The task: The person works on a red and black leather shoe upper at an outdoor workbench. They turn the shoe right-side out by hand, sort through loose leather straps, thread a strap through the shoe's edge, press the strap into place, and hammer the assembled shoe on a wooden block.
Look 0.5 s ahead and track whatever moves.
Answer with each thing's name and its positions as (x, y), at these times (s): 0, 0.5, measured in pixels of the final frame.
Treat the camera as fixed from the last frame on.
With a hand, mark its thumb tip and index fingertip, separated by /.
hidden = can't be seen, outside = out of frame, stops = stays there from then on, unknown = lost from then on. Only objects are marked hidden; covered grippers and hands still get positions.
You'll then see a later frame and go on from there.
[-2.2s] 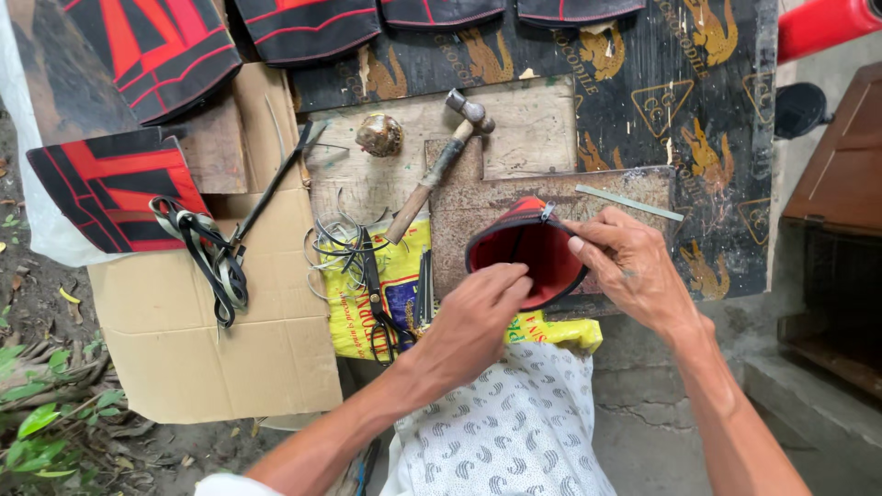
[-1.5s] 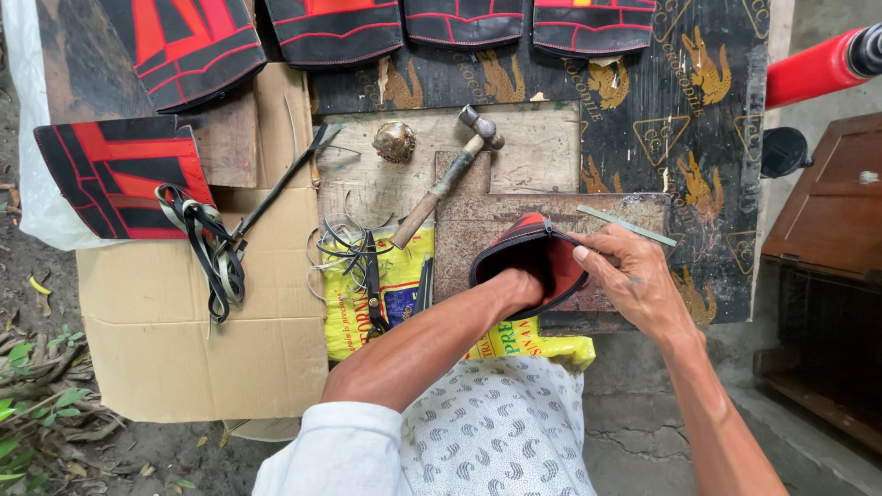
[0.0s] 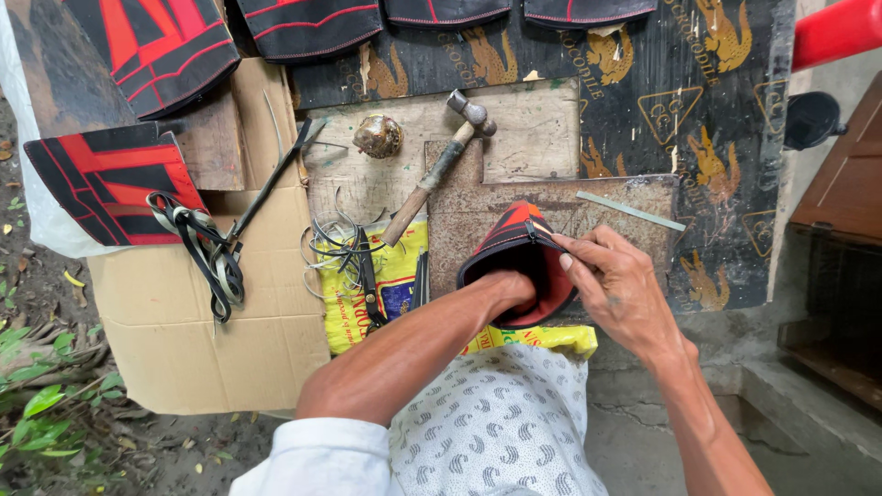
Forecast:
left hand: (555, 256)/(570, 254) (521, 307)/(466, 246)
right hand: (569, 262)/(556, 233) (577, 300)/(595, 255)

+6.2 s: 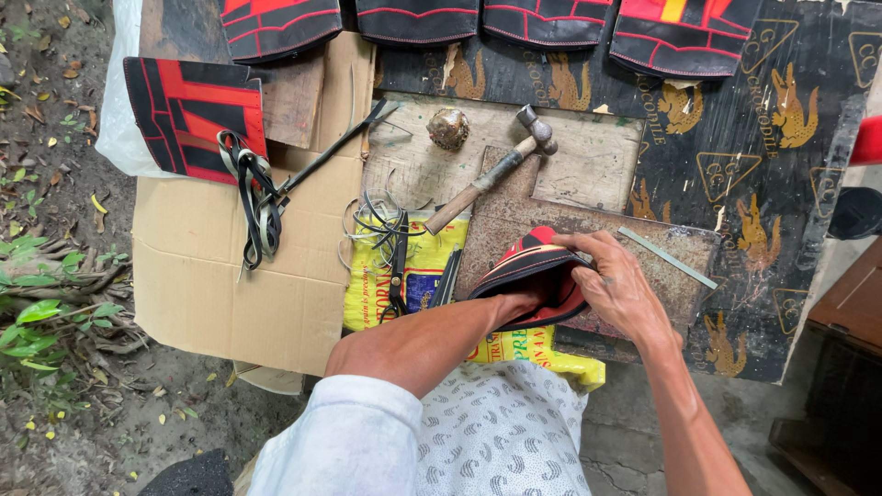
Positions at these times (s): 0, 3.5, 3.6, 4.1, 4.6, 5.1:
red and black leather shoe upper with red lining: (535, 276) (536, 279) (533, 278) (528, 277) (530, 269) (577, 274)
right hand: (578, 274)/(558, 239) (575, 279)/(556, 243) (573, 279)/(555, 243) (565, 278)/(551, 243) (578, 263)/(564, 231) (573, 325)/(585, 321)

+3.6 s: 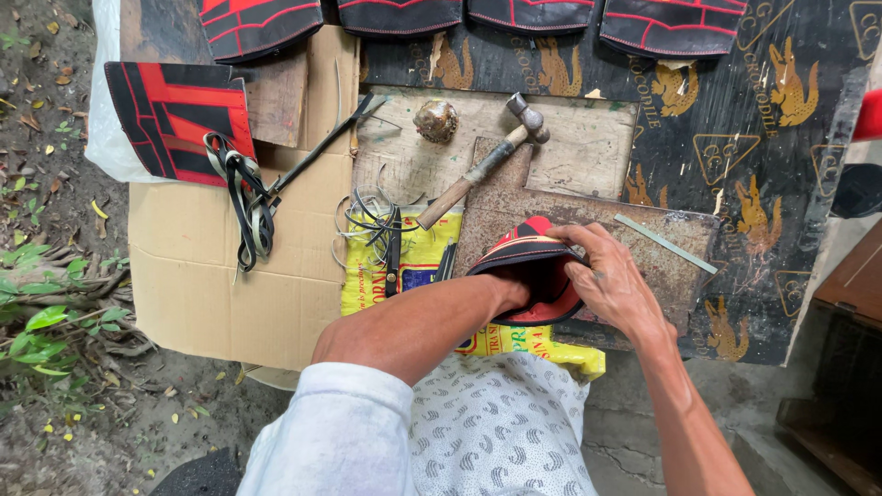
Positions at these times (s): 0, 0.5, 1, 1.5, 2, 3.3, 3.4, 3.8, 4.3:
red and black leather shoe upper with red lining: (532, 270) (526, 269) (529, 261) (576, 265) (556, 261) (539, 260) stops
right hand: (572, 270)/(552, 234) (564, 269)/(549, 234) (577, 253)/(562, 221) (574, 317)/(586, 312) (595, 259)/(604, 232) (594, 268)/(578, 223) stops

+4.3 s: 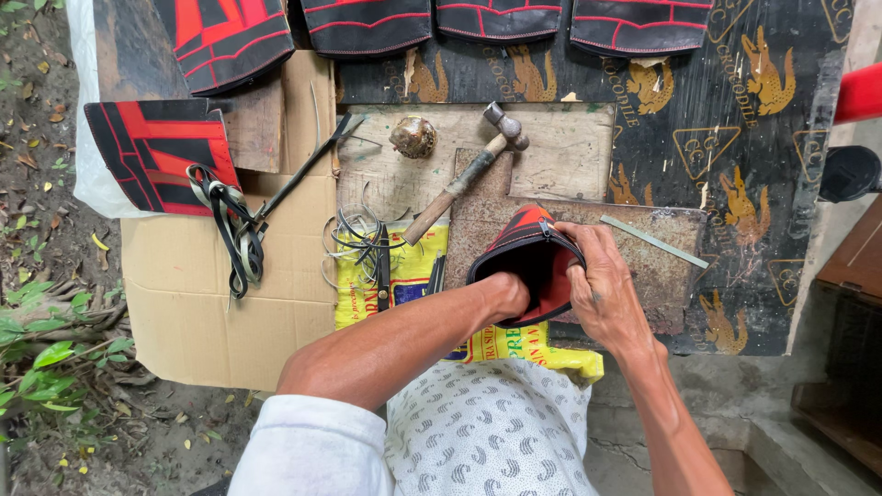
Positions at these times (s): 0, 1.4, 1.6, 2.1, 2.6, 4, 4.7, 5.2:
red and black leather shoe upper with red lining: (528, 263) (534, 254) (534, 256) (531, 255) (529, 255) (530, 255) (534, 266) (554, 299)
left hand: (550, 241)/(568, 227) (572, 259)/(589, 259) (568, 259)/(585, 259) (563, 250)/(578, 249) (565, 245)/(577, 245) (573, 242)/(579, 246) (501, 305)/(468, 260) (511, 279)/(527, 261)
right hand: (580, 268)/(561, 225) (583, 263)/(563, 223) (583, 264)/(562, 223) (579, 263)/(559, 222) (579, 263)/(559, 223) (582, 264)/(561, 225) (588, 264)/(569, 225) (593, 294)/(602, 236)

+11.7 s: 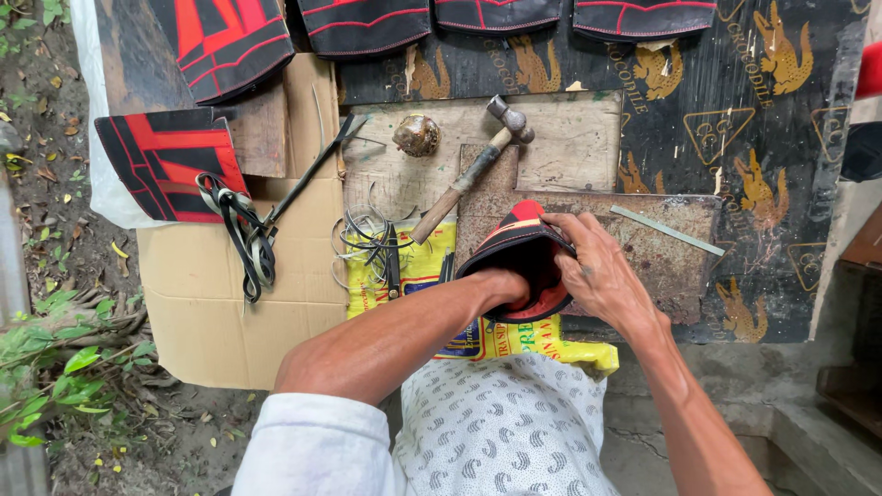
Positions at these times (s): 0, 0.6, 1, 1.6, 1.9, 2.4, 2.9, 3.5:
red and black leather shoe upper with red lining: (521, 260) (520, 262) (517, 266) (521, 285) (537, 266) (519, 275) (521, 274) (517, 268)
right hand: (564, 258)/(548, 216) (561, 258)/(548, 215) (564, 269)/(542, 221) (556, 265)/(527, 226) (576, 271)/(575, 224) (565, 273)/(551, 239) (556, 267)/(539, 234) (556, 258)/(537, 228)

